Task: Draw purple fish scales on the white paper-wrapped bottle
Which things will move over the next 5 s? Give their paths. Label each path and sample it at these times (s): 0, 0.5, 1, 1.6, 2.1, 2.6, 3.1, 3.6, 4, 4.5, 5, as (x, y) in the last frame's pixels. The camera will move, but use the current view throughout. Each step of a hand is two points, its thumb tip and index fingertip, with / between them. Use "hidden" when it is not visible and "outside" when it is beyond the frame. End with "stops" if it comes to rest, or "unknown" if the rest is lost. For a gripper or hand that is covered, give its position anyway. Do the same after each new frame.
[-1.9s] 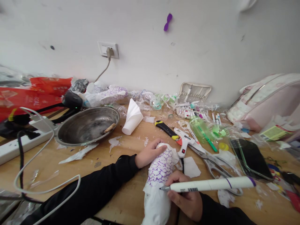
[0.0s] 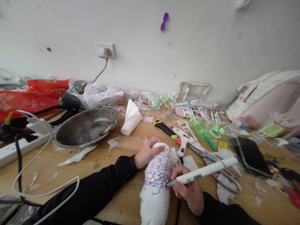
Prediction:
white marker pen with purple ink: (204, 171) (207, 179) (210, 180) (209, 181) (208, 179) (205, 172) (209, 174) (212, 176) (212, 175) (209, 179) (205, 172)
right hand: (174, 181)/(171, 181) (169, 187)/(169, 185) (171, 186)/(169, 185) (169, 190)/(168, 188) (170, 190)/(169, 189) (171, 186)/(172, 186) (171, 185)/(172, 185) (171, 182)/(172, 184) (173, 181)/(172, 182) (171, 188)/(169, 188) (174, 186)/(172, 187)

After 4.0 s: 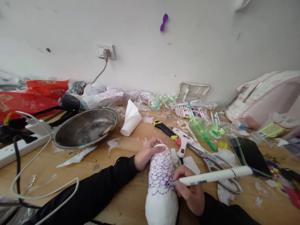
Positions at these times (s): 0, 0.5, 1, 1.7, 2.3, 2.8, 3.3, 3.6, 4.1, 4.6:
white marker pen with purple ink: (212, 176) (209, 180) (205, 173) (206, 168) (207, 170) (205, 169) (202, 164) (201, 161) (202, 160) (208, 179)
left hand: (167, 148)/(163, 145) (168, 149)/(163, 147) (168, 150)/(163, 147) (168, 149)/(163, 145) (165, 144)/(158, 140) (167, 148)/(163, 146) (167, 148)/(163, 146) (167, 148)/(163, 145) stops
right hand: (173, 182)/(173, 183) (171, 189)/(169, 189) (174, 187)/(173, 188) (173, 183)/(175, 187) (174, 177)/(173, 180) (172, 182)/(174, 185) (174, 178)/(175, 184) (175, 176)/(177, 182) (175, 173)/(177, 179) (171, 186)/(170, 186)

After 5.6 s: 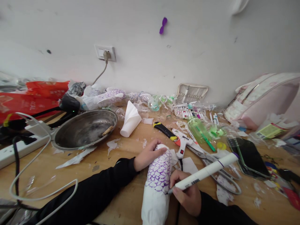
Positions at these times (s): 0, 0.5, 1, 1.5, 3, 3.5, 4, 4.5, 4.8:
white marker pen with purple ink: (204, 173) (205, 171) (202, 169) (200, 164) (210, 182) (207, 176) (204, 173) (202, 168) (202, 169)
right hand: (173, 188)/(173, 191) (172, 185)/(174, 187) (170, 184)/(173, 188) (171, 180)/(173, 184) (173, 190)/(170, 191) (175, 191)/(174, 193) (174, 192)/(176, 194) (172, 187)/(175, 190) (172, 186)/(175, 190)

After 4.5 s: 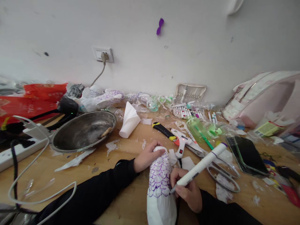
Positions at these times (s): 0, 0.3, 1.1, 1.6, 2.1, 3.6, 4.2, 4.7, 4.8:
white marker pen with purple ink: (200, 167) (200, 168) (199, 163) (201, 166) (202, 181) (199, 176) (199, 174) stops
left hand: (164, 150)/(162, 149) (164, 150)/(162, 149) (165, 149)/(163, 148) (159, 147)/(160, 145) (162, 146)/(160, 148) stops
right hand: (171, 187)/(174, 190) (172, 186)/(175, 189) (172, 179)/(173, 183) (170, 180)/(171, 183) (164, 188)/(161, 185) (169, 192)/(166, 191) (169, 190)/(168, 190) stops

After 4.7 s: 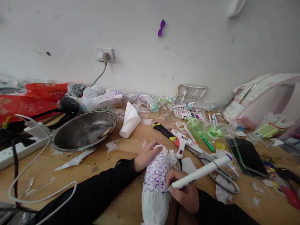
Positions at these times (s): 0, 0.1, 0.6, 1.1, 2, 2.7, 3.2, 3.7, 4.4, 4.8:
white marker pen with purple ink: (199, 173) (199, 173) (199, 170) (199, 168) (213, 179) (214, 180) (203, 174) (201, 172) (200, 171) (198, 168)
right hand: (168, 189)/(168, 191) (169, 189)/(169, 190) (168, 186)/(169, 188) (168, 185)/(170, 187) (175, 178)/(173, 181) (176, 182)/(173, 184) (168, 183)/(168, 186) (169, 185)/(170, 189) (169, 185)/(171, 190) (170, 184)/(173, 190)

